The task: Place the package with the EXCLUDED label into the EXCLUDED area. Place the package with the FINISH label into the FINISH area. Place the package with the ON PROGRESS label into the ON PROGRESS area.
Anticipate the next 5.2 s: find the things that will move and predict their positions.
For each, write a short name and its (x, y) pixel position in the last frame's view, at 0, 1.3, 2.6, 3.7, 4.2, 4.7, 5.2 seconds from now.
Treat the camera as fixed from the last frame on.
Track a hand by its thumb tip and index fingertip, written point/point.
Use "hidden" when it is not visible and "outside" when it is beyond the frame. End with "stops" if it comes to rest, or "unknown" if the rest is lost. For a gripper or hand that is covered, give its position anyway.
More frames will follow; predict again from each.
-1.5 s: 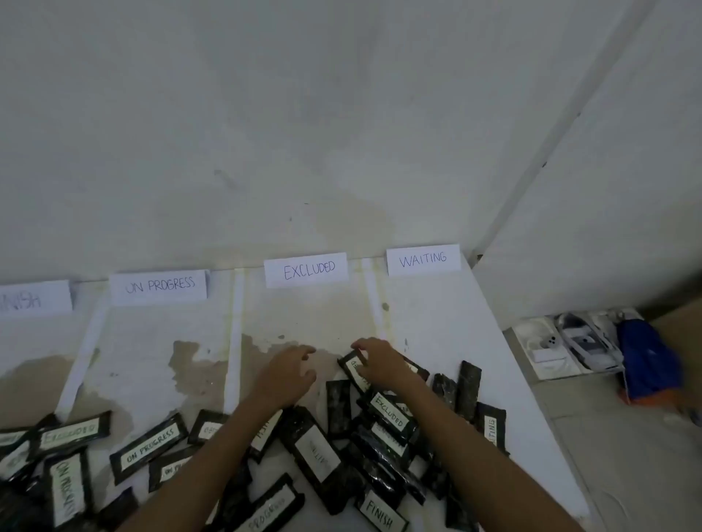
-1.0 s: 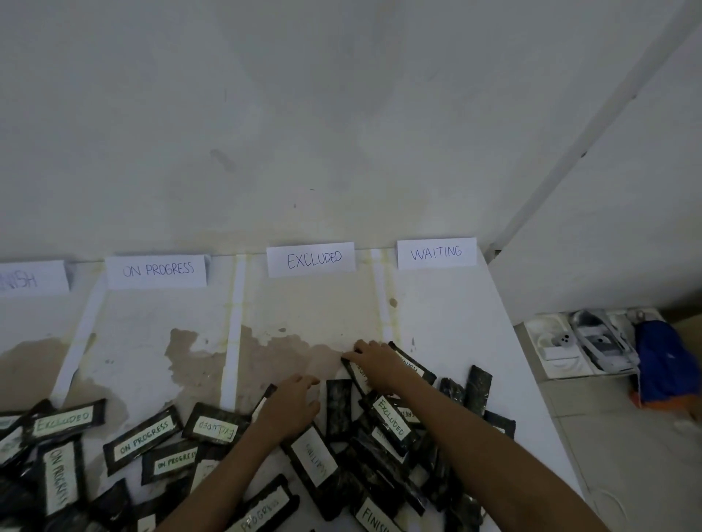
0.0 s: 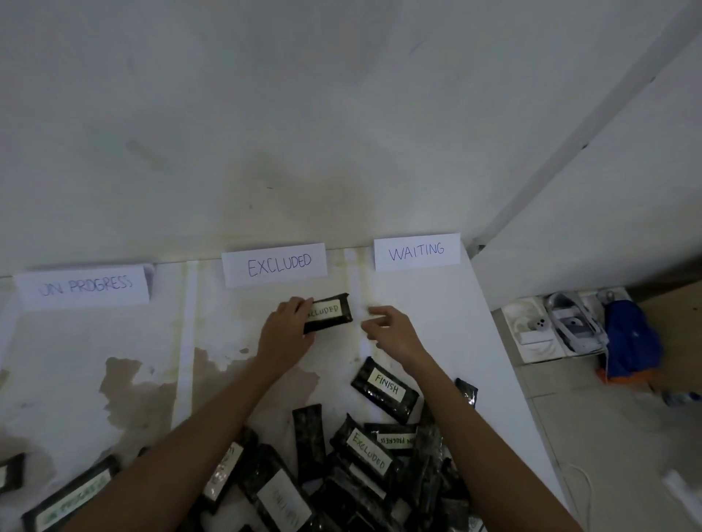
black package labeled EXCLUDED: (325, 313) (314, 294) stops
black package labeled FINISH: (385, 387) (250, 377) outside outside stops
small black package labeled ON PROGRESS: outside outside outside outside outside (136, 324) (137, 326)
left hand: (308, 341)/(307, 309) (198, 391)/(190, 353) outside outside outside (37, 372)/(60, 350) (5, 417)/(28, 392)
right hand: (362, 323)/(368, 312) (266, 415)/(256, 366) outside outside outside (146, 331)/(145, 316) (39, 436)/(28, 406)

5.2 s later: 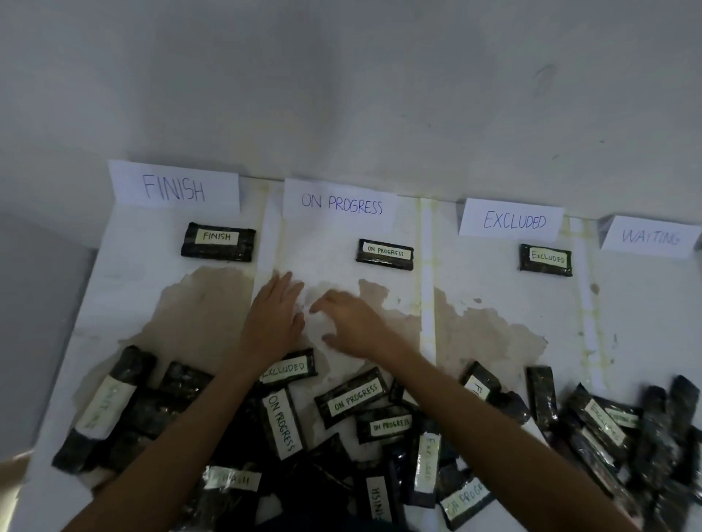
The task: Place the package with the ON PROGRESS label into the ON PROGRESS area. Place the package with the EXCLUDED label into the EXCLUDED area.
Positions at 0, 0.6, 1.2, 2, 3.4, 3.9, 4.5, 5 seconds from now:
black package labeled EXCLUDED: (285, 367) (342, 346) (478, 260) stops
black package labeled EXCLUDED: (406, 395) (406, 395) (406, 395) (406, 395) (414, 393) (469, 358) (544, 311) (560, 298)
left hand: (299, 313)/(297, 293) (314, 324)/(314, 303) (445, 310)/(448, 284) (391, 371)/(389, 346) (350, 301)/(360, 281) (464, 394)/(449, 350) (527, 330)/(526, 295) (548, 314)/(545, 278)
right hand: (327, 336)/(313, 307) (371, 352)/(352, 331) (492, 276)/(487, 257) (437, 335)/(430, 318) (414, 398)/(405, 367) (480, 356)/(486, 343) (541, 383)/(544, 369) (527, 387)/(538, 357)

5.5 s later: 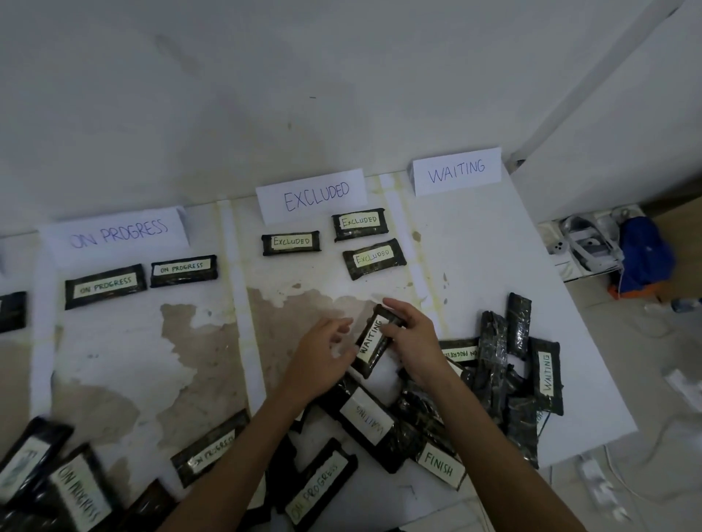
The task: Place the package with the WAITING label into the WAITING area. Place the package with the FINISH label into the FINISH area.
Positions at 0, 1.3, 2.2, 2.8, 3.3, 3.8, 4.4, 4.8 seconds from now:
small black package labeled WAITING: (374, 339) (434, 240) (499, 207) (494, 207) stops
slim black package labeled FINISH: (518, 324) (518, 324) (518, 324) (531, 309) (502, 292) (403, 289) (185, 349) (13, 387)
left hand: (356, 343)/(354, 316) (429, 255)/(427, 228) (494, 218)/(489, 198) (495, 285)/(504, 270) (503, 315)/(502, 282) (381, 302)/(394, 268) (150, 375)/(159, 337) outside
right hand: (381, 328)/(380, 302) (452, 305)/(466, 278) (473, 300)/(487, 282) (539, 292)/(547, 279) (521, 285)/(521, 277) (432, 286)/(455, 257) (206, 381)/(223, 327) (76, 405)/(89, 353)

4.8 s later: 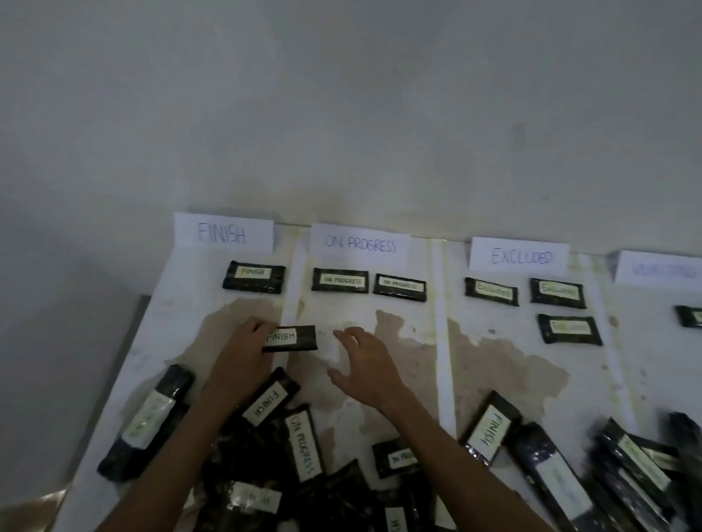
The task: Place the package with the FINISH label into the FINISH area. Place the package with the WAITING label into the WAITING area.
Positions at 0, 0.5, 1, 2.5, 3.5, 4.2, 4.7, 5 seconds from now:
slim black package labeled FINISH: (287, 338) (191, 313) (194, 275) (188, 273) stops
black package labeled FINISH: (267, 400) (267, 400) (267, 400) (236, 340) (251, 309) stops
long black package labeled WAITING: (148, 420) (148, 420) (148, 420) (148, 420) (148, 419) (182, 392) (278, 383) (337, 390)
left hand: (264, 349)/(274, 325) (167, 328)/(180, 303) (164, 285)/(181, 266) (238, 368)/(220, 317) (165, 368)/(165, 349) (189, 415)/(174, 382) (268, 395)/(274, 371) (327, 387)/(328, 369)
right hand: (327, 369)/(337, 331) (274, 352)/(282, 329) (276, 348)/(283, 325) (233, 346)/(244, 351) (243, 372)/(244, 351) (207, 395)/(209, 374) (267, 402)/(286, 370) (323, 406)/(347, 372)

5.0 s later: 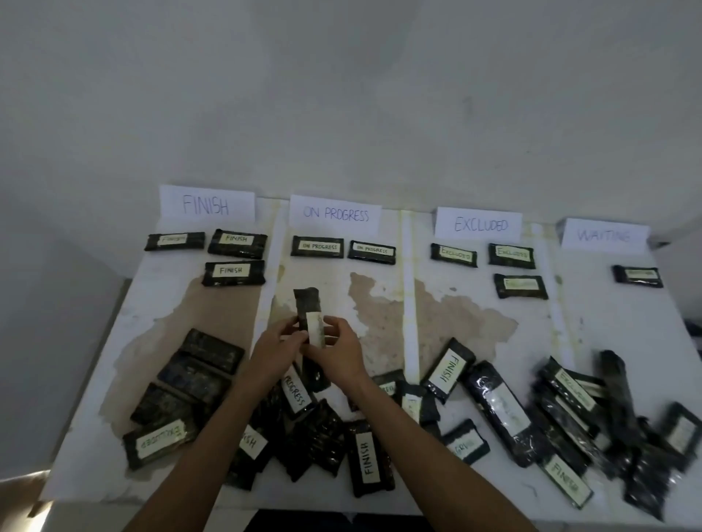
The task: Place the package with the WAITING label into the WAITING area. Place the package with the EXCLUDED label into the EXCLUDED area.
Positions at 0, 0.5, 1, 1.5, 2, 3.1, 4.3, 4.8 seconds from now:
long black package labeled WAITING: (313, 331) (447, 319) (574, 305) (586, 268) (584, 267) (593, 269) stops
long black package labeled EXCLUDED: (616, 395) (616, 395) (616, 395) (616, 395) (616, 395) (616, 390) (592, 347) (479, 295)
left hand: (303, 328)/(305, 315) (407, 324)/(399, 301) (519, 319)/(514, 298) (542, 289)/(543, 270) (544, 293)/(545, 274) (530, 348)/(522, 330) (570, 372)/(567, 344) (456, 303)/(454, 270)
right hand: (301, 344)/(322, 319) (452, 337)/(450, 307) (599, 321)/(577, 293) (604, 284)/(586, 264) (598, 281)/(583, 262) (597, 373)/(623, 362) (600, 372)/(604, 324) (505, 317)/(495, 289)

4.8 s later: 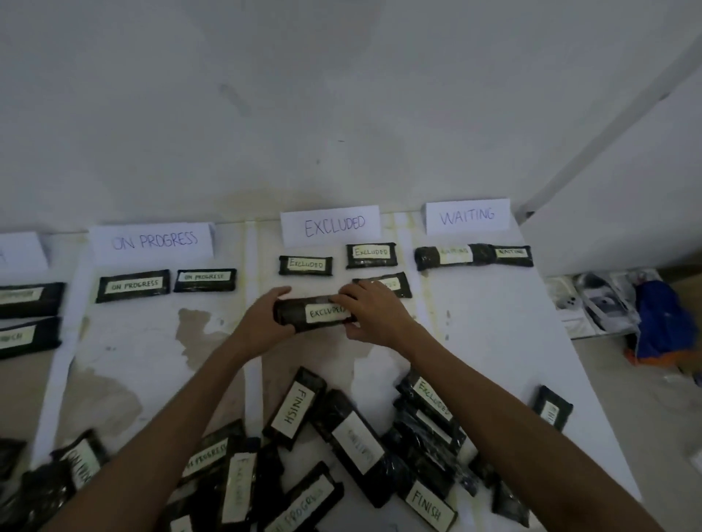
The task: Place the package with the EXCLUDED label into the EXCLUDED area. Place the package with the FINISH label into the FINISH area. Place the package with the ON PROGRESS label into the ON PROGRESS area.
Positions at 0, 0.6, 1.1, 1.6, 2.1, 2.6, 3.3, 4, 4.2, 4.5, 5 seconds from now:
long black package labeled EXCLUDED: (321, 313) (306, 296) stops
black package labeled FINISH: (294, 407) (294, 407) (288, 417) (253, 378) (179, 398) outside outside outside stops
black package labeled ON PROGRESS: hidden outside outside outside outside outside (36, 442) (48, 415) (50, 413) (52, 415) (146, 351)
left hand: (292, 329)/(291, 289) (262, 342)/(250, 304) (234, 401)/(231, 358) (226, 416)/(222, 377) (196, 424)/(176, 386) outside outside outside outside outside (76, 380)/(83, 343)
right hand: (352, 333)/(339, 303) (324, 315)/(315, 285) (306, 393)/(284, 375) (256, 394)/(267, 372) (178, 407)/(197, 398) (61, 425)/(81, 403) outside outside outside outside (143, 364)/(163, 354)

